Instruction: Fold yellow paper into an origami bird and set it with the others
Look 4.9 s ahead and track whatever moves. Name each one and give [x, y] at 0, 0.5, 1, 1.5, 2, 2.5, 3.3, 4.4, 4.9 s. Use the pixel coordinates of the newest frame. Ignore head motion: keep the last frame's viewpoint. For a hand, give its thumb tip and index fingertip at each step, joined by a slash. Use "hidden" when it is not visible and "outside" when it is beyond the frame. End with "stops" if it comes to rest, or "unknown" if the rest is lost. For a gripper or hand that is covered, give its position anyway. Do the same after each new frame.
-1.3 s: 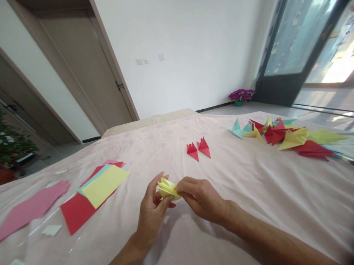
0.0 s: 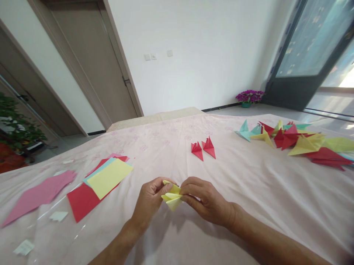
left hand: [173, 184]/[176, 186] [164, 181]/[178, 185] [176, 189]/[178, 187] [171, 186]/[171, 189] [169, 193]/[167, 193] [166, 192]/[163, 192] [173, 194]/[171, 193] [172, 192]/[172, 189] [169, 189]/[172, 193]
right hand: [183, 198]/[180, 200] [185, 193]/[186, 200] [182, 194]/[185, 200] [180, 196]/[180, 184] [177, 200]/[178, 197] [178, 202]/[178, 199] [180, 198]/[182, 197] [180, 194]/[182, 199] [181, 197]/[184, 204]

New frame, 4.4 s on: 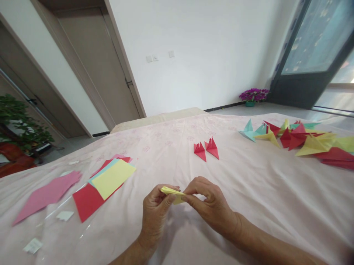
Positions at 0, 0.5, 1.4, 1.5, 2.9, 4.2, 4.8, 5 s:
yellow folded origami paper: [174, 194] [175, 198] [173, 186] [170, 186] [177, 183] [177, 192] [176, 192] [173, 188]
left hand: [175, 193]/[174, 191] [171, 191]/[174, 194] [174, 192]/[179, 197] [171, 191]/[177, 195] [170, 186]/[178, 187] [180, 194]/[183, 192] [175, 192]/[180, 193] [171, 189]/[177, 188]
right hand: [183, 195]/[184, 201] [183, 199]/[186, 206] [178, 191]/[182, 192] [174, 197]/[178, 191] [178, 184]/[181, 190] [179, 188]/[180, 191] [190, 173]/[183, 175] [178, 191]/[177, 185]

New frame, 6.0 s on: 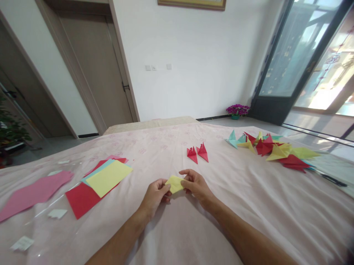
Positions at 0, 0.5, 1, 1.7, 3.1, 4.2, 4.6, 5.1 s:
yellow folded origami paper: [175, 184] [174, 194] [175, 199] [172, 196] stops
left hand: [173, 185]/[172, 186] [169, 186]/[170, 181] [172, 193]/[174, 193] [166, 189]/[165, 193] [165, 188]/[168, 187] [165, 190]/[167, 180] stops
right hand: [181, 182]/[180, 175] [183, 187]/[174, 183] [179, 190]/[171, 189] [178, 187]/[177, 188] [174, 186]/[173, 189] [174, 185]/[170, 182] stops

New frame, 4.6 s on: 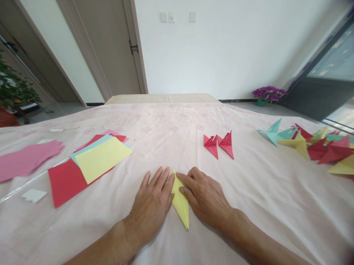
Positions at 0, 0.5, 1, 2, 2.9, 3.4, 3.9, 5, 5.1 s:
yellow folded origami paper: [180, 199] [180, 199] [180, 199] [179, 200] [179, 199] [180, 202] [177, 197] [179, 190] [181, 184]
left hand: [171, 191]/[175, 176] [171, 191]/[175, 175] [172, 191]/[174, 171] [172, 187]/[178, 172] [173, 187]/[177, 171] [180, 179]/[177, 162] [177, 163]/[174, 150] [169, 206]/[177, 198] [174, 197]/[179, 197]
right hand: [184, 186]/[179, 181] [183, 185]/[181, 183] [183, 185]/[181, 184] [186, 194]/[182, 195] [189, 208]/[179, 202] [186, 213]/[183, 208] [186, 213]/[185, 212] [204, 196]/[189, 195] [204, 191]/[192, 184]

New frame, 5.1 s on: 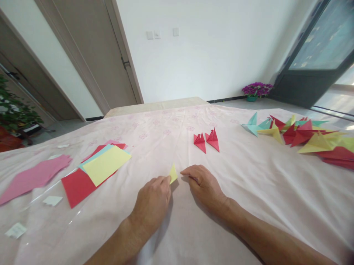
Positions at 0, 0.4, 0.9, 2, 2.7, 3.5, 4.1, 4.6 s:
yellow folded origami paper: [173, 176] [177, 175] [183, 186] [184, 184] [184, 183] [185, 184] stops
left hand: [167, 186]/[172, 187] [176, 177]/[182, 183] [178, 189]/[185, 184] [177, 179]/[178, 182] [175, 178]/[175, 176] [178, 180]/[185, 173] [186, 189]/[187, 170] [192, 201]/[187, 170]
right hand: [192, 179]/[182, 175] [186, 168]/[188, 156] [186, 174]/[183, 162] [192, 177]/[190, 179] [192, 176]/[193, 176] [189, 176]/[188, 180] [189, 182]/[189, 175] [189, 195]/[189, 177]

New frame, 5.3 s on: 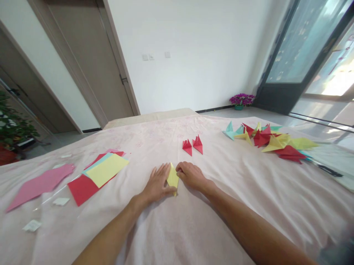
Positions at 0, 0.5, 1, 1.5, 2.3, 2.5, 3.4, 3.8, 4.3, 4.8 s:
yellow folded origami paper: [173, 179] [173, 180] [165, 167] [142, 173] [150, 173] [149, 173] [153, 176] [153, 176] [151, 175] [156, 172]
left hand: [176, 186]/[171, 165] [170, 179]/[167, 175] [160, 170]/[159, 172] [146, 177]/[145, 177] [147, 179]/[152, 182] [148, 179]/[153, 176] [150, 177]/[151, 180] [151, 177]/[150, 181] [153, 178]/[151, 182] [154, 181]/[153, 180]
right hand: [181, 172]/[179, 172] [180, 177]/[180, 176] [170, 164]/[171, 161] [152, 171]/[153, 170] [158, 174]/[160, 172] [158, 173]/[160, 174] [158, 174]/[159, 176] [159, 177]/[160, 178] [159, 177]/[159, 180] [158, 175]/[159, 177]

